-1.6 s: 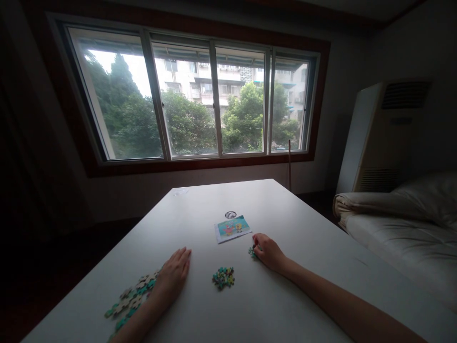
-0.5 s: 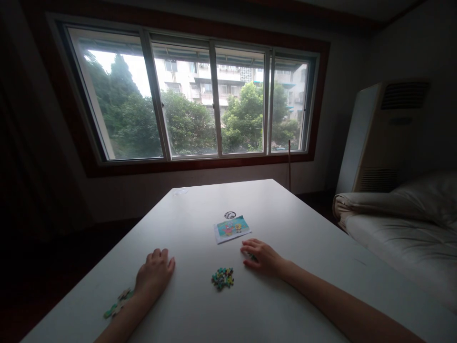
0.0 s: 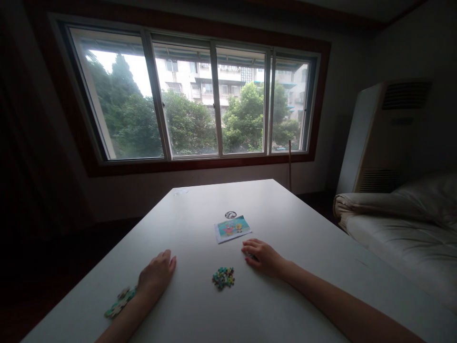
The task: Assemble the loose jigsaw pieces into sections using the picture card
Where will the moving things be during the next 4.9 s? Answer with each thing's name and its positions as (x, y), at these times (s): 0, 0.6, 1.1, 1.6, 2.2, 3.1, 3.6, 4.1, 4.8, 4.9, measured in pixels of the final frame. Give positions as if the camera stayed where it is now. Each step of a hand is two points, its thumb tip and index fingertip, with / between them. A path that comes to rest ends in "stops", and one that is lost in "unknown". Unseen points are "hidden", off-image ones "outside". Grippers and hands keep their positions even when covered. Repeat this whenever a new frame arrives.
left hand: (172, 257)/(170, 262) (173, 257)/(170, 260) (173, 257)/(170, 262) (173, 257)/(170, 261) (173, 257)/(171, 261) (177, 257)/(171, 267) (176, 256)/(171, 264) (176, 257)/(172, 265) (182, 251)/(172, 264) (182, 251)/(172, 264)

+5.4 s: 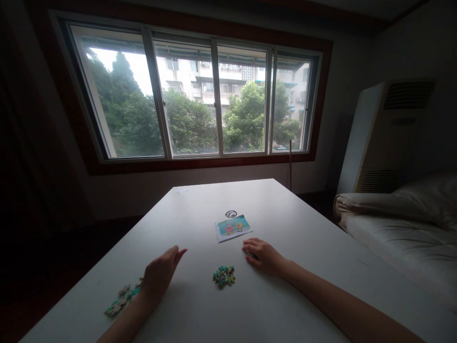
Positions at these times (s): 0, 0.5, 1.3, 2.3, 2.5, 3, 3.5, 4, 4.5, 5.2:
left hand: (184, 251)/(175, 261) (183, 253)/(182, 258) (170, 262)/(188, 249) (186, 252)/(188, 252) (186, 252)/(189, 249) (184, 252)/(189, 248) (184, 253)/(189, 250) (183, 255)/(186, 256) (183, 253)/(188, 252) (182, 253)/(183, 257)

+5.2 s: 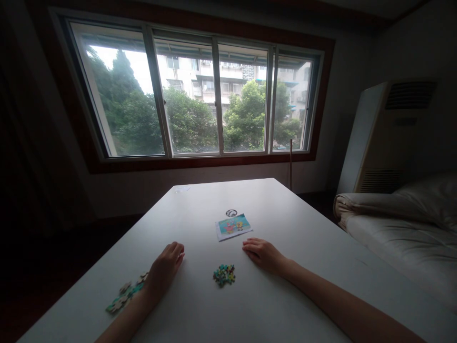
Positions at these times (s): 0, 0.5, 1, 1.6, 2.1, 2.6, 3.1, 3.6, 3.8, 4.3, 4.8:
left hand: (183, 251)/(184, 255) (179, 251)/(189, 243) (188, 250)/(193, 250) (219, 273)/(220, 276) (223, 291)/(231, 290) (225, 290)/(232, 285) (226, 288)/(229, 288) (224, 290)/(232, 283) (226, 291)/(231, 286) (228, 291)/(231, 291) (233, 302)/(229, 298)
right hand: (249, 253)/(241, 252) (253, 249)/(245, 246) (251, 253)/(241, 253) (229, 287)/(226, 279) (228, 284)/(231, 288) (226, 285)/(234, 291) (231, 288)/(236, 292) (230, 283)/(232, 289) (232, 287)/(233, 290) (235, 294)/(235, 297) (230, 292)/(238, 297)

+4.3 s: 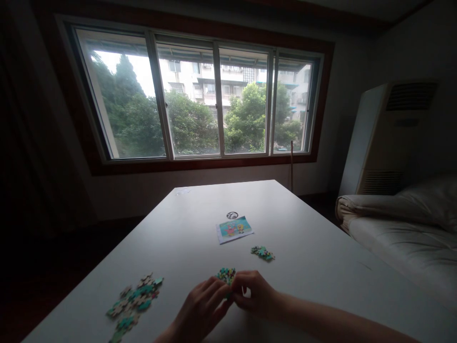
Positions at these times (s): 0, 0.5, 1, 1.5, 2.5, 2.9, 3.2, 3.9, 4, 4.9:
teal jigsaw piece: (231, 291) (230, 291) (251, 255) (253, 251) stops
left hand: (229, 296)/(233, 296) (234, 308)/(231, 304) (213, 277)/(217, 272) (197, 266)/(201, 260) (179, 258)/(178, 262) (177, 259)/(176, 258) (171, 258)/(168, 260) (175, 257)/(170, 266) (175, 257)/(170, 265) (189, 253)/(179, 266)
right hand: (237, 299)/(236, 302) (232, 298)/(240, 303) (253, 255)/(253, 260) (258, 248)/(259, 252) (255, 254)/(252, 254) (255, 255)/(249, 247) (252, 257)/(246, 251) (251, 256)/(246, 251) (251, 256)/(246, 251) (250, 259)/(242, 258)

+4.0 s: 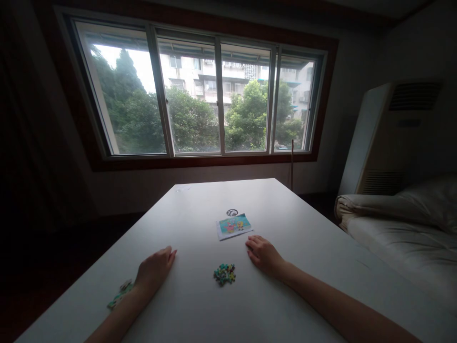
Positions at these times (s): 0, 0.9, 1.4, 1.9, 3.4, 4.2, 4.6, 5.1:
left hand: (174, 251)/(169, 260) (188, 248)/(178, 260) (212, 255)/(210, 266) (229, 276)/(226, 272) (227, 282)/(228, 283) (227, 280)/(227, 280) (226, 276)/(226, 278) (229, 284)/(230, 274)
right hand: (250, 252)/(245, 247) (248, 254)/(240, 253) (236, 293)/(225, 287) (232, 319)/(216, 315) (238, 280)/(235, 284) (237, 284)/(231, 283) (233, 280)/(230, 280) (236, 283)/(232, 282)

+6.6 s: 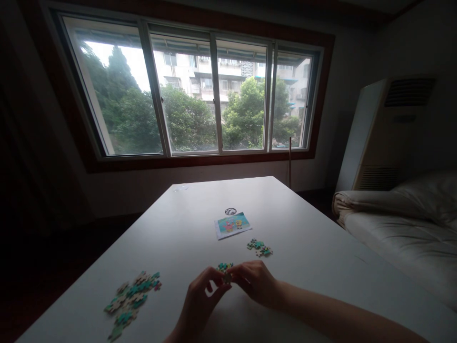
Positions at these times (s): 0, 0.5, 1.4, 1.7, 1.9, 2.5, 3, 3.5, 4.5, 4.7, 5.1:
left hand: (229, 283)/(224, 284) (229, 284)/(225, 285) (228, 282)/(223, 285) (228, 282)/(221, 286) (228, 281)/(221, 285) (228, 283)/(222, 286) (232, 284)/(225, 288) (225, 284)/(227, 267) (224, 292)/(224, 263) (215, 277)/(216, 259) (192, 259)/(191, 249)
right hand: (233, 280)/(227, 276) (239, 285)/(231, 281) (233, 281)/(229, 275) (233, 279)/(230, 276) (233, 280)/(231, 278) (237, 283)/(237, 289) (232, 286)/(235, 287) (237, 281)/(234, 284) (254, 247)/(250, 249) stops

